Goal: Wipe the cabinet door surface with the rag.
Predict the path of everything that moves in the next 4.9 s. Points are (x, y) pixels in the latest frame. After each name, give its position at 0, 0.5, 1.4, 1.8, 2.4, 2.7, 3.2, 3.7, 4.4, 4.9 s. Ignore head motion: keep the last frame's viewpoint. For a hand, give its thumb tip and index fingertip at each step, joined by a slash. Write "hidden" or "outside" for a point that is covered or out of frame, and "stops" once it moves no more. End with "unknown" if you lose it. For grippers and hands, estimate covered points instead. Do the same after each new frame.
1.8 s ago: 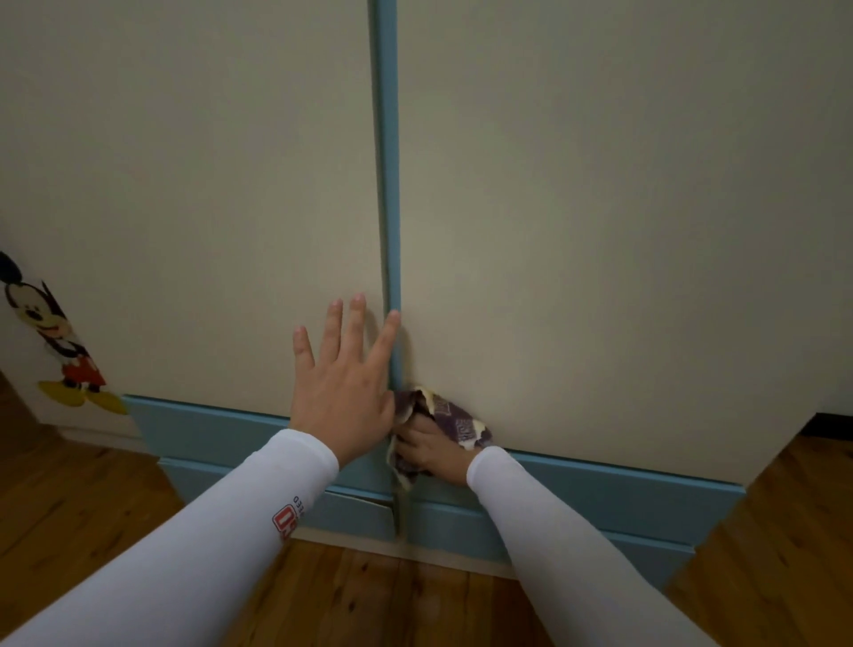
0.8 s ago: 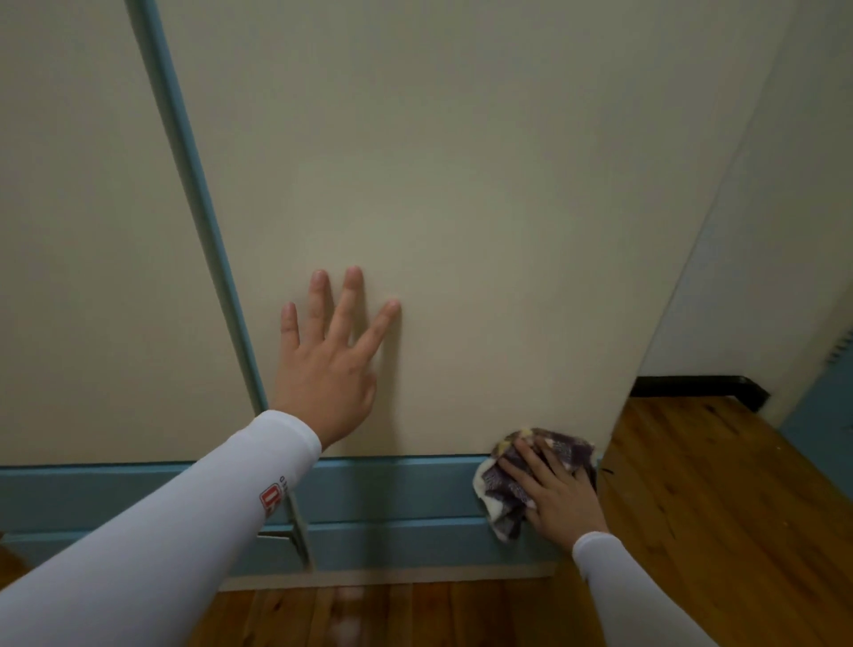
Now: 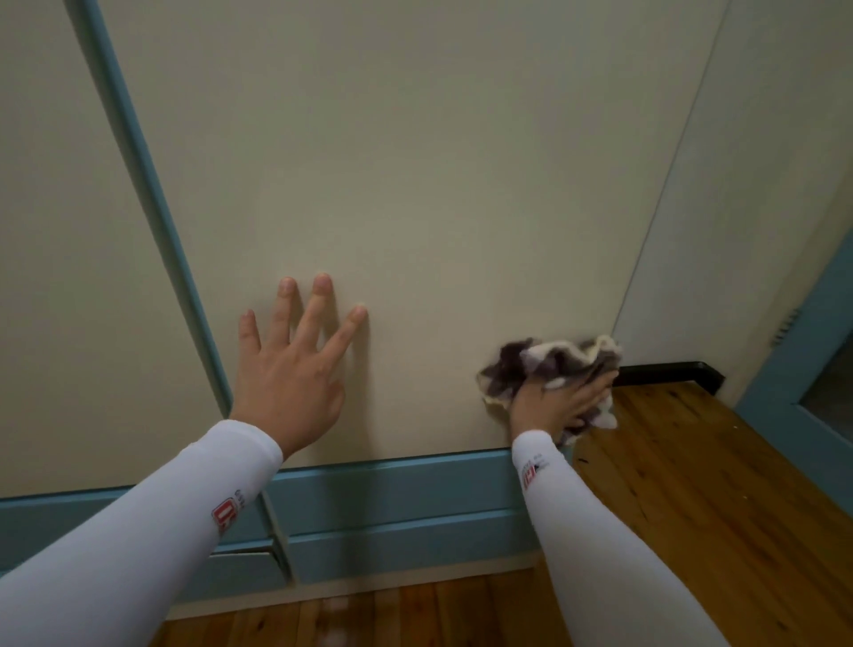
purple and white checkered rag: (552, 383) (403, 233) (570, 27) (546, 18) outside outside outside hidden hidden hidden
left hand: (326, 391)/(346, 311) (321, 255)/(293, 172) (297, 152)/(271, 72) (253, 67)/(234, 25) outside outside outside unknown
right hand: (535, 358)/(600, 356) (332, 272)/(341, 186) (505, 59)/outside (458, 11)/outside outside outside outside unknown

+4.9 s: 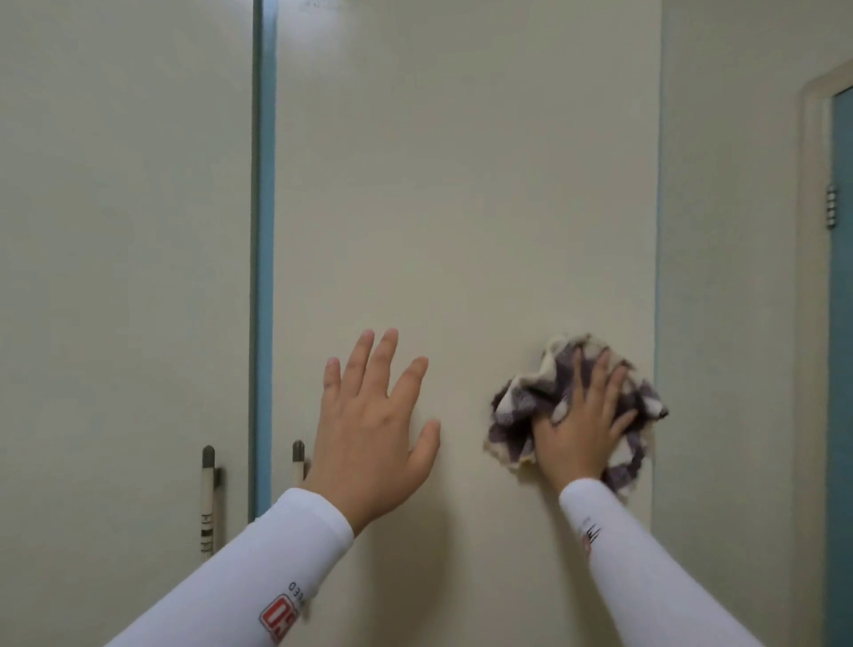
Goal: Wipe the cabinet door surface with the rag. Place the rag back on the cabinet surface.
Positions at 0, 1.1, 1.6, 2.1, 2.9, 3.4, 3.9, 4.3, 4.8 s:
purple and white checkered rag: (576, 411) (484, 454) (476, 509) (474, 603) (460, 560) (436, 541) (403, 548) (444, 574) (383, 563)
left hand: (432, 420)/(414, 371) (500, 470)/(498, 460) (473, 417)/(492, 431) (456, 434)/(458, 464) (378, 477)/(370, 618) (385, 478)/(407, 528) (355, 467)/(360, 486) (368, 524)/(382, 630) (311, 517)/(311, 518)
right hand: (528, 406)/(568, 349) (490, 461)/(485, 424) (491, 509)/(502, 460) (530, 591)/(471, 544) (492, 440)/(470, 429) (459, 411)/(447, 404) (462, 467)/(456, 441) (473, 471)/(469, 457) (431, 467)/(427, 451)

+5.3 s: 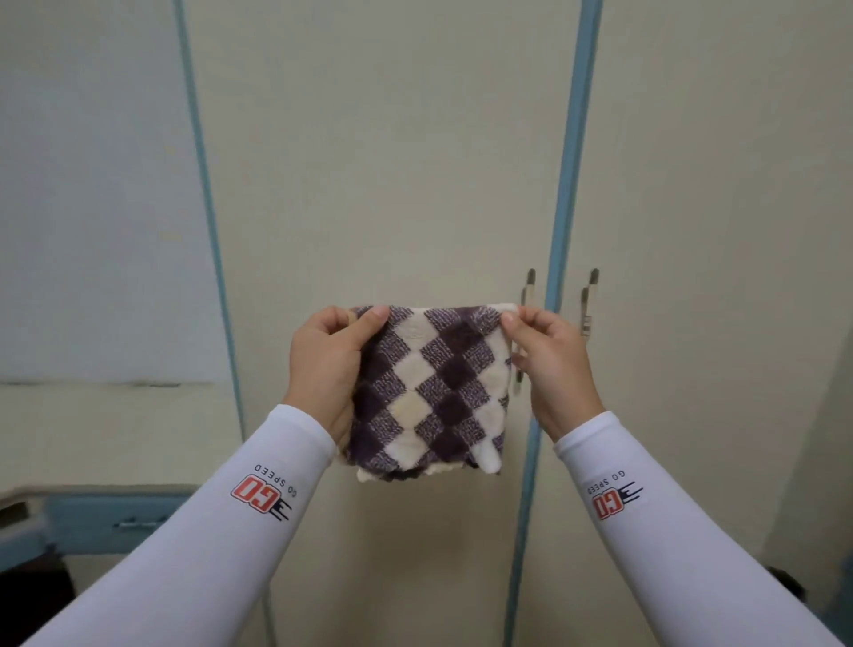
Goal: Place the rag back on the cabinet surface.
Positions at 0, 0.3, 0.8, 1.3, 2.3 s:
purple and white checkered rag: (432, 390) (237, 402) (85, 397) (126, 414) (184, 441)
left hand: (388, 309)/(355, 334) (197, 346)/(181, 338) (74, 386)/(41, 326) (111, 413)/(111, 376) (167, 436)/(176, 411)
right hand: (500, 317)/(495, 316) (327, 339)/(317, 341) (134, 390)/(139, 330) (163, 403)/(168, 366) (212, 431)/(222, 416)

